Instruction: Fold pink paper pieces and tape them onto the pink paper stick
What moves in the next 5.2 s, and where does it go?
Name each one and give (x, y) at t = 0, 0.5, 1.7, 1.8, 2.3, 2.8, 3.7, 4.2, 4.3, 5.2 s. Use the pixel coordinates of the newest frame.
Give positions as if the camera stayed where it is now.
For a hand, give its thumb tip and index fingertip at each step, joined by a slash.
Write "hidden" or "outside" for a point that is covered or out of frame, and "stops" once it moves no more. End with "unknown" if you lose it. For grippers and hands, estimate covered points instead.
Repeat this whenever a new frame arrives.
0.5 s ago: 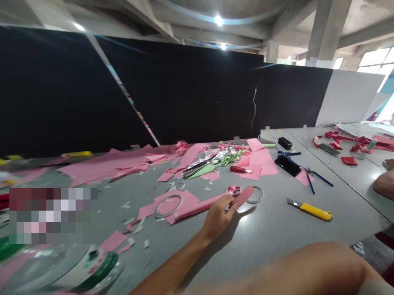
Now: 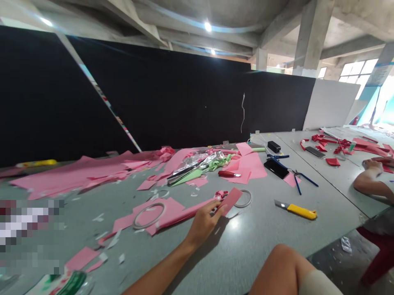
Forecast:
small folded pink paper strip: (229, 202) (230, 201) (231, 201) (231, 202) (231, 200) (231, 205) (232, 205) (233, 207) stops

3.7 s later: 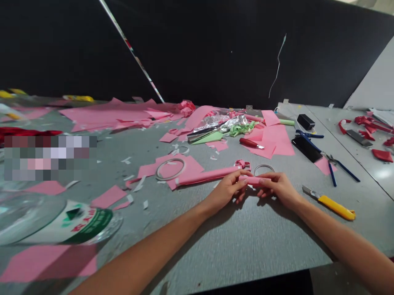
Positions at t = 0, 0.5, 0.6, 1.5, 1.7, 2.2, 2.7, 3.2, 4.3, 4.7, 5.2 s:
small folded pink paper strip: (253, 180) (254, 183) (254, 183) (254, 185) (253, 186) (253, 185) (253, 185) (253, 187) (254, 191) (254, 188) (253, 186)
left hand: (250, 179)/(252, 178) (252, 180)/(251, 179) (252, 180)/(252, 180) (249, 178)/(250, 183) (250, 180)/(252, 185) (250, 180)/(252, 184) (250, 180)/(251, 181) (253, 181)/(248, 190) (254, 186)/(251, 198) (250, 182)/(246, 195) (246, 177)/(242, 190)
right hand: (256, 180)/(253, 180) (255, 184)/(252, 180) (255, 184)/(252, 180) (253, 189)/(249, 183) (253, 186)/(251, 193) (253, 185)/(254, 196) (253, 184)/(255, 196) (253, 187)/(257, 199) (253, 190)/(254, 201) (256, 188)/(260, 201) (259, 185)/(260, 200)

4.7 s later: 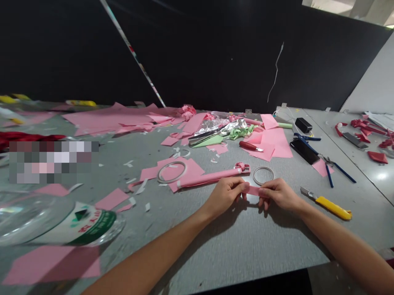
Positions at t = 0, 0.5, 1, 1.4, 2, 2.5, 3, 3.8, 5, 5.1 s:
small folded pink paper strip: (253, 190) (252, 187) (252, 178) (252, 182) (254, 185) (254, 188) (252, 187) (254, 184) (259, 185) (260, 185)
left hand: (249, 184)/(246, 197) (246, 180)/(242, 192) (242, 178)/(245, 181) (246, 184)/(251, 175) (250, 183)/(248, 195) (255, 186)/(253, 196) (255, 186)/(253, 193) (250, 189)/(251, 186) (247, 189)/(252, 191) (248, 190)/(253, 193)
right hand: (256, 190)/(259, 203) (258, 186)/(260, 201) (265, 177)/(259, 181) (261, 180)/(259, 180) (258, 182)/(258, 186) (255, 187)/(255, 187) (256, 185)/(255, 189) (259, 182)/(258, 185) (262, 176)/(259, 182) (263, 175)/(260, 182)

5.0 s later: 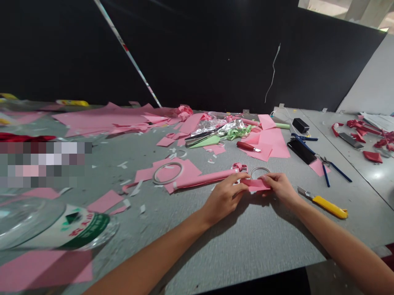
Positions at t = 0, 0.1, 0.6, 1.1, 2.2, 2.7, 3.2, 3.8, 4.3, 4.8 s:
small folded pink paper strip: (256, 185) (257, 185) (253, 176) (250, 173) (250, 175) (250, 178) (252, 179) (250, 181) (250, 181) (251, 184)
left hand: (244, 189)/(249, 192) (245, 190)/(250, 193) (245, 183)/(245, 185) (245, 181)/(243, 182) (243, 178)/(238, 171) (246, 179)/(247, 179) (246, 181)/(248, 180) (249, 186)/(251, 183) (247, 185)/(247, 194) (250, 190)/(247, 198)
right hand: (259, 176)/(256, 182) (260, 175)/(257, 182) (266, 171)/(260, 166) (260, 180)/(258, 178) (259, 179)/(260, 179) (257, 181)/(256, 183) (259, 180)/(267, 177) (257, 182)/(253, 183) (254, 185)/(252, 185) (253, 187)/(252, 189)

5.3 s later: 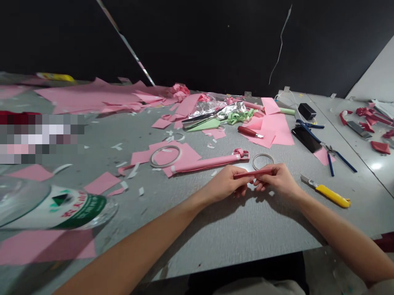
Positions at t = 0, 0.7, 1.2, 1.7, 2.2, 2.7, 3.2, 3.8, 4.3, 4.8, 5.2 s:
left hand: (254, 179)/(251, 187) (254, 176)/(249, 185) (250, 170)/(247, 178) (252, 170)/(253, 171) (251, 169)/(251, 171) (250, 170)/(252, 172) (251, 168)/(250, 177) (255, 172)/(250, 184) (253, 172)/(249, 184) (252, 171)/(247, 183) (251, 171)/(245, 184)
right hand: (253, 177)/(253, 179) (258, 172)/(257, 181) (261, 169)/(259, 173) (258, 172)/(255, 170) (260, 174)/(255, 172) (257, 172)/(255, 173) (257, 170)/(255, 171) (254, 172)/(253, 173) (255, 171)/(253, 177) (261, 164)/(256, 179) (257, 169)/(259, 180)

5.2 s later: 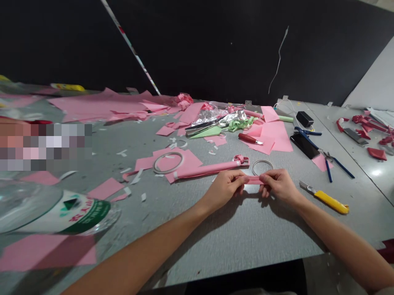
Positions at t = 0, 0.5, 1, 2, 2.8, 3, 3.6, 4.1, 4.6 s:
small folded pink paper strip: (254, 180) (253, 183) (255, 185) (261, 170) (256, 185) (255, 184) (254, 184) (254, 181) (253, 192)
left hand: (251, 177)/(245, 190) (251, 178)/(244, 192) (255, 182)/(247, 197) (235, 161)/(233, 171) (252, 183)/(249, 192) (254, 187)/(247, 195) (252, 185)/(242, 197) (250, 180)/(242, 191) (246, 194)/(237, 200)
right hand: (257, 175)/(259, 186) (254, 179)/(258, 190) (253, 183)/(255, 192) (269, 172)/(273, 180) (253, 189)/(258, 193) (253, 189)/(258, 195) (254, 187)/(259, 194) (257, 183)/(258, 190) (264, 176)/(262, 180)

